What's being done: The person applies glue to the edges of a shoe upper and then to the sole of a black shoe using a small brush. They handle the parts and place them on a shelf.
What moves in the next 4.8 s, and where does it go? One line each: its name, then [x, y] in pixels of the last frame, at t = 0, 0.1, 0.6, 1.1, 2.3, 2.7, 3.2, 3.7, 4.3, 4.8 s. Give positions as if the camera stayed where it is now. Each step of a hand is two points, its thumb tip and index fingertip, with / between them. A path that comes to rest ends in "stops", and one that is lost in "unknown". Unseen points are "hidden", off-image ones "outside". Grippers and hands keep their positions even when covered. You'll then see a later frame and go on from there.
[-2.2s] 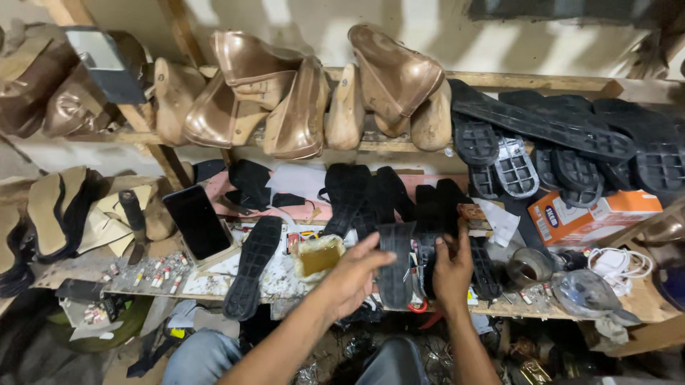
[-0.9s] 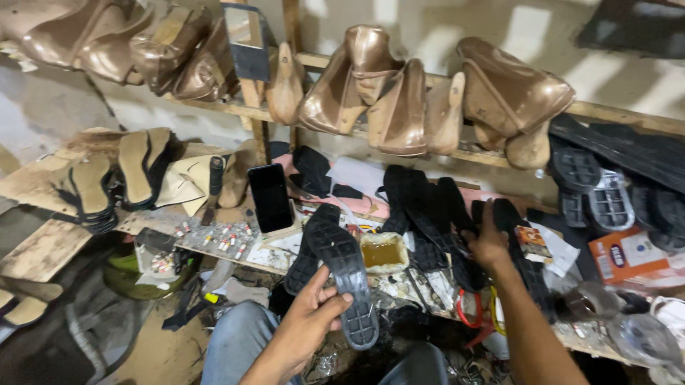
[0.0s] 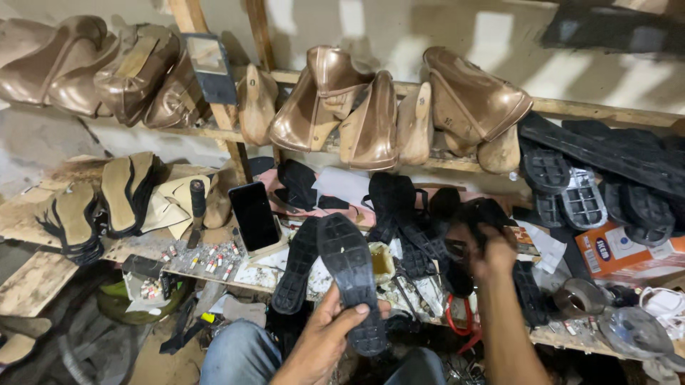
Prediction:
black rubber shoe sole: [352, 281] [368, 272] [438, 234] [447, 236] [387, 261] [389, 259] [388, 254] [410, 250] [389, 261] [349, 273]
black rubber shoe sole: [466, 248] [463, 244] [466, 249] [457, 246] [425, 280] [422, 256] [423, 256] [443, 247] [419, 249] [419, 279]
left hand: [366, 307]/[369, 277] [381, 297]/[386, 275] [458, 235]/[446, 229] [470, 233]/[461, 224] [419, 267]/[423, 270] [436, 266]/[433, 260] [431, 262]/[430, 263] [447, 266]/[448, 256] [421, 269]/[419, 252] [310, 245]/[377, 247]
right hand: [479, 223]/[490, 213] [468, 235]/[498, 217] [473, 254]/[510, 234] [470, 230]/[531, 226] [465, 237]/[479, 220] [475, 234]/[480, 215] [451, 275]/[464, 240] [449, 248]/[472, 217] [451, 241]/[462, 221] [434, 267]/[458, 233]

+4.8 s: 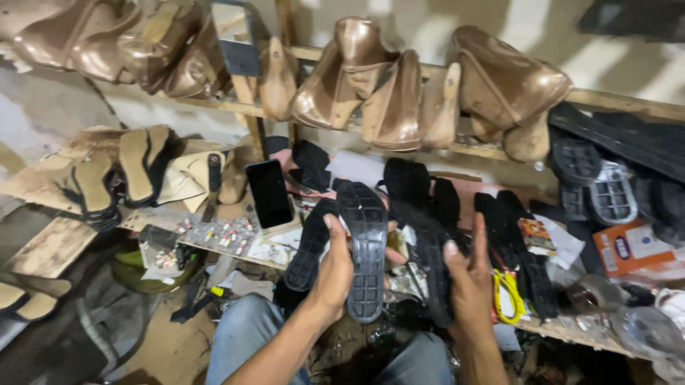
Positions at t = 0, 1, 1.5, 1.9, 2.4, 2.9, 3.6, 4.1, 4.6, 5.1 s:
black rubber shoe sole: [364, 250] [43, 196] [86, 192] [161, 182] [341, 220] [385, 244] [324, 239] [224, 210] [272, 249] [250, 267]
black rubber shoe sole: [432, 262] [314, 254] [325, 245] [312, 228] [414, 254] [437, 276] [390, 273] [341, 255] [364, 275] [357, 277]
black rubber shoe sole: [309, 246] [309, 246] [309, 246] [309, 246] [309, 246] [318, 248] [316, 256] [320, 241] [326, 270] [321, 272]
left hand: [328, 220]/[392, 227] [241, 224]/[310, 231] [243, 226]/[312, 243] [295, 241]/[312, 248] [311, 249]/[297, 230] [318, 244]/[316, 231] [282, 241]/[313, 239] [314, 266]/[321, 236] [294, 259]/[317, 242] [299, 268]/[313, 250]
right hand: [449, 250]/[475, 218] [328, 244]/[366, 194] [338, 236]/[356, 200] [329, 257]/[368, 220] [414, 277]/[434, 245] [436, 284]/[498, 264] [391, 282]/[438, 244] [311, 277]/[394, 212] [352, 278]/[392, 219] [334, 284]/[400, 225]

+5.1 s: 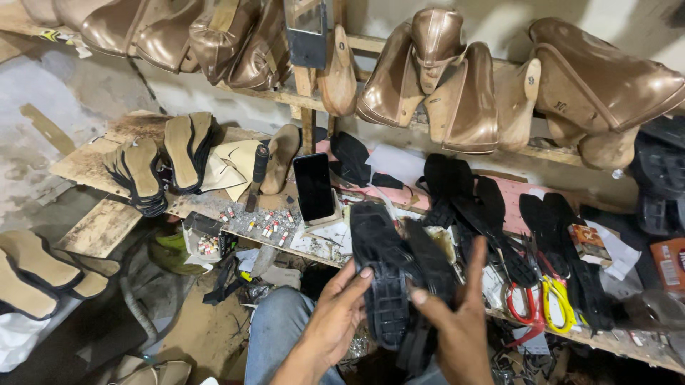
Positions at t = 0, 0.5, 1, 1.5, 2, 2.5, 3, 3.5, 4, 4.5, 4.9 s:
black rubber shoe sole: [418, 299] [405, 285] [395, 274] [384, 218] [365, 219] stops
black rubber shoe sole: [432, 287] [378, 287] [365, 293] [376, 218] [371, 214] [367, 254] [375, 252] [390, 258] [402, 272] [401, 270] [400, 253]
black rubber shoe sole: [381, 274] [340, 283] [367, 249] [394, 215] [394, 206] stops
left hand: [368, 271]/[378, 253] [336, 294]/[362, 283] [371, 277]/[377, 270] [380, 230]/[355, 194] [365, 251]/[352, 210] [358, 276]/[359, 268] [369, 274]/[368, 262] [386, 258]/[397, 247] [394, 260]/[408, 252] [399, 257]/[404, 263] [397, 250]/[394, 237]
right hand: [414, 293]/[476, 234] [354, 318]/[424, 252] [390, 299]/[427, 263] [436, 316]/[440, 291] [438, 302]/[441, 274] [420, 264]/[429, 244] [437, 261]/[439, 248] [456, 289]/[443, 255] [436, 286]/[422, 258] [446, 284]/[434, 266] [444, 301]/[431, 276]

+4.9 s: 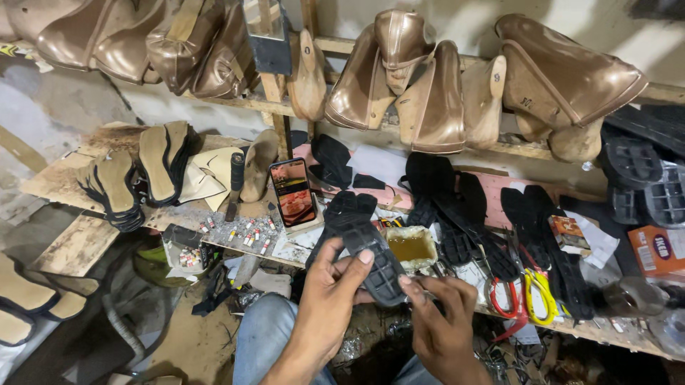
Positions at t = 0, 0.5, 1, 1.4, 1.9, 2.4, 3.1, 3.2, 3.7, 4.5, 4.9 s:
black rubber shoe sole: [371, 259] [356, 245] [362, 279] [352, 285] [343, 310] [358, 311] [348, 310] [354, 311] [366, 306] [368, 310] [378, 307]
left hand: [368, 257]/[366, 243] [375, 269]/[349, 240] [372, 279]/[351, 232] [346, 267]/[337, 241] [345, 303]/[330, 276] [361, 324]/[358, 286] [353, 310]/[344, 277] [354, 310]/[341, 277] [365, 321]/[366, 283] [367, 317]/[370, 278] [381, 324]/[379, 269]
right hand: [419, 304]/[402, 281] [402, 323]/[381, 301] [412, 291]/[408, 270] [380, 332]/[392, 275] [394, 268]/[406, 241] [400, 292]/[378, 275] [408, 279]/[395, 260] [403, 270]/[410, 253] [410, 279]/[395, 262] [415, 311]/[390, 297] [418, 297]/[391, 284]

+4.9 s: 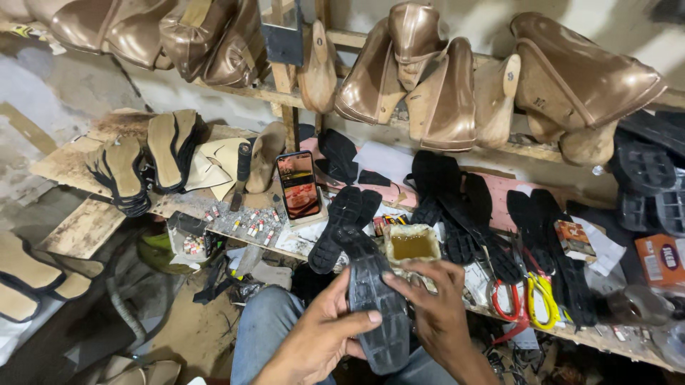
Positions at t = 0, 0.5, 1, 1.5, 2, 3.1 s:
black rubber shoe sole: [376, 302] [360, 268] [350, 251] [344, 310] [360, 295] [346, 288]
left hand: [378, 318]/[379, 264] [376, 289]/[357, 243] [371, 285]/[349, 230] [359, 278]/[357, 245] [364, 266]/[364, 248] [338, 277]/[332, 256]
right hand: [417, 294]/[390, 279] [432, 319]/[405, 302] [427, 319]/[406, 293] [418, 268]/[425, 261] [387, 316]/[398, 274] [386, 305]/[407, 257]

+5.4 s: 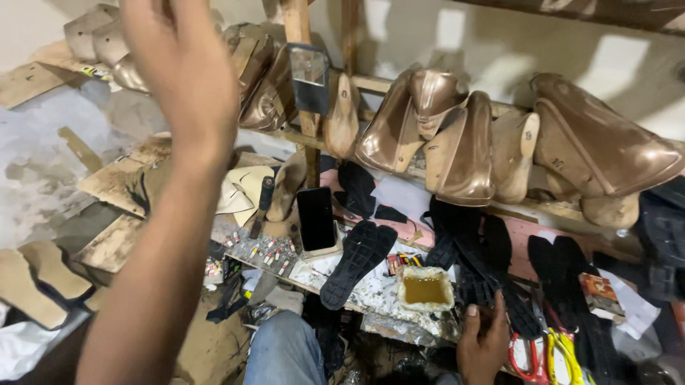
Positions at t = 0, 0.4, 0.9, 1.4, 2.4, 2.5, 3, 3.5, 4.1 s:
black rubber shoe sole: [348, 263] [350, 258] [341, 277] [363, 300] [372, 327] [369, 325] [358, 306] [335, 288] [338, 357]
left hand: outside [346, 284]/[334, 258] [331, 288]/[327, 272] [356, 302]/[358, 287] [368, 314]/[380, 299] [369, 313]/[379, 297] [362, 312]/[350, 286] [368, 323]/[330, 287] [353, 314]/[331, 269]
right hand: [473, 310]/[500, 294] [470, 311]/[500, 289] [426, 299]/[431, 284] [430, 312]/[438, 297] [408, 358]/[388, 341] [403, 352]/[389, 347] [411, 359]/[392, 338] [404, 374]/[387, 343] [366, 363]/[402, 302]

